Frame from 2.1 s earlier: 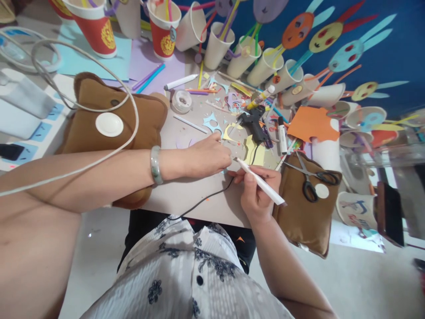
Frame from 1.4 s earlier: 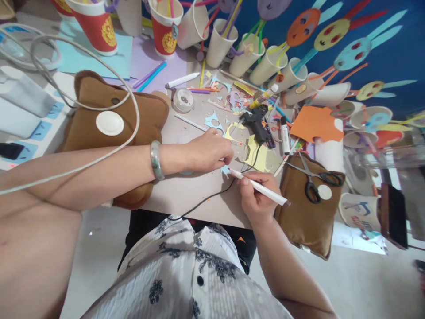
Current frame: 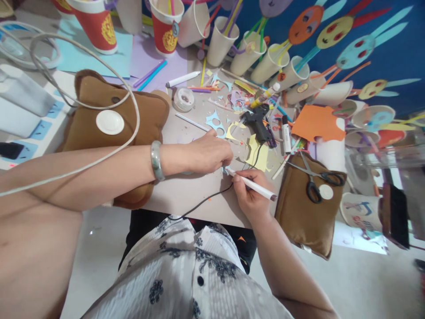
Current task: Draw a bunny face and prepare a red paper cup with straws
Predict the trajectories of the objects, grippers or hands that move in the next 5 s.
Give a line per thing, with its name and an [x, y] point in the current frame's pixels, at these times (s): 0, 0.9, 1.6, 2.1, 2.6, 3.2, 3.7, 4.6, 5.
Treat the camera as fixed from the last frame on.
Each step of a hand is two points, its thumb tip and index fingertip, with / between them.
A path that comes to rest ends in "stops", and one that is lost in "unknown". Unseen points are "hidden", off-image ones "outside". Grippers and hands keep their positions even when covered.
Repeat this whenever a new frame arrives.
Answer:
white marker pen: [251, 184] [252, 184] [261, 186] [257, 187] stops
right hand: [235, 175]/[235, 176] [236, 175]/[237, 177] [244, 177]/[245, 176] [238, 179]/[240, 176] [238, 177]/[240, 175] stops

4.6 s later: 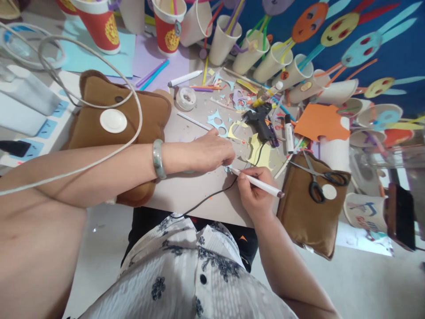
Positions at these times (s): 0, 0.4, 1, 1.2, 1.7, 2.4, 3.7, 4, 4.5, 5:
white marker pen: [256, 182] [257, 183] [258, 182] [257, 181] [259, 181] [266, 181] [261, 174] [263, 176] [261, 174] [260, 174]
right hand: [239, 173]/[241, 176] [240, 174]/[242, 176] [242, 172]/[243, 175] [241, 172]/[243, 174] [243, 172]/[245, 174] [249, 172]/[249, 172] [243, 165]/[246, 167] stops

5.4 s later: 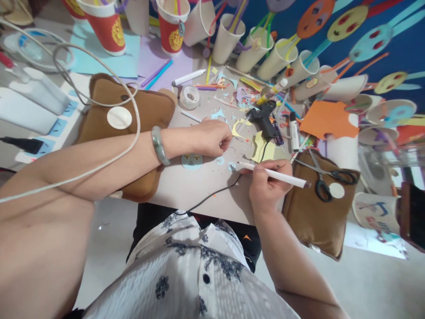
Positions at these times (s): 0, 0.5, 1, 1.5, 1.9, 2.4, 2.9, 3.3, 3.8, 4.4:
white marker pen: [274, 175] [270, 176] [261, 170] [252, 168] [250, 167] [278, 165] [263, 171] [257, 166] [236, 163] [240, 211]
left hand: [214, 150]/[220, 153] [216, 149]/[222, 152] [214, 142]/[234, 136] [213, 145]/[233, 138] [213, 146]/[233, 139] [220, 153]/[254, 138] [220, 168]/[269, 142] [249, 152]/[265, 135] [260, 107]/[261, 130] unknown
right hand: [255, 164]/[260, 168] [252, 165]/[257, 169] [244, 163]/[248, 162] [237, 163]/[240, 165] [235, 163]/[238, 164] [273, 159]/[276, 162] [259, 172]/[263, 168] [249, 166]/[248, 161] [238, 170]/[237, 166] [249, 226]/[248, 225]

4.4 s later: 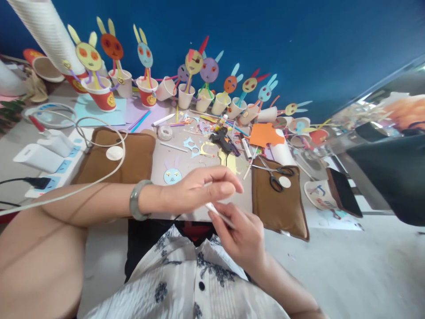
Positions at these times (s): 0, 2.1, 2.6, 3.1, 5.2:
white marker pen: [218, 213] [194, 120] stops

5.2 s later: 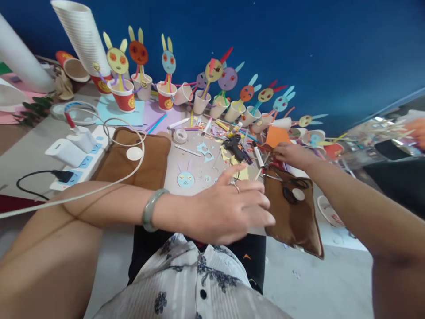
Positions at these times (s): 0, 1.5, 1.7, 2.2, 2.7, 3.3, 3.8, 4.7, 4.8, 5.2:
bunch of yellow and green straws: hidden [223, 164] [226, 164] [225, 165] [225, 166] [235, 163] [232, 157] [227, 163] stops
left hand: [246, 217]/[268, 222] [234, 166]/[235, 169] [233, 168]/[234, 170] [231, 169]/[234, 173] [229, 171]/[232, 173] [246, 169]/[239, 172] [235, 147]/[225, 158] [235, 164]/[232, 169] stops
right hand: [275, 155]/[274, 157] [229, 154]/[232, 154] [232, 152]/[233, 152] [229, 156]/[226, 151] [228, 155]/[229, 155] [237, 149]/[238, 153] [238, 148]/[243, 153] [232, 152]/[234, 153] stops

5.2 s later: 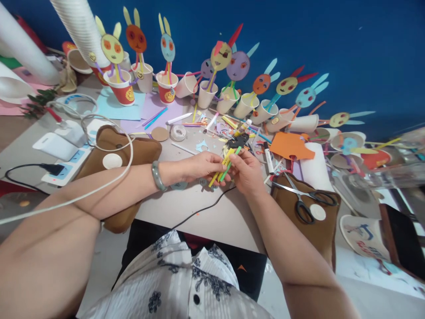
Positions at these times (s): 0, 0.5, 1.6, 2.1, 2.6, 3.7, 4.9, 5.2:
bunch of yellow and green straws: [224, 167] [223, 169] [222, 189] [193, 220] [189, 218] hidden [209, 168] [210, 168]
bunch of blue and purple straws: [155, 118] [155, 118] [155, 118] [155, 118] [151, 120] [250, 142] [229, 139] [229, 137]
left hand: [231, 170]/[229, 173] [233, 175]/[229, 176] [220, 205]/[223, 198] [168, 226]/[192, 224] [182, 221]/[186, 226] unknown
right hand: [229, 154]/[232, 157] [227, 158]/[233, 161] [224, 156]/[227, 163] [180, 137]/[181, 136] [156, 116]/[155, 120] [242, 141]/[243, 142] [233, 150]/[229, 149] [221, 158]/[222, 163]

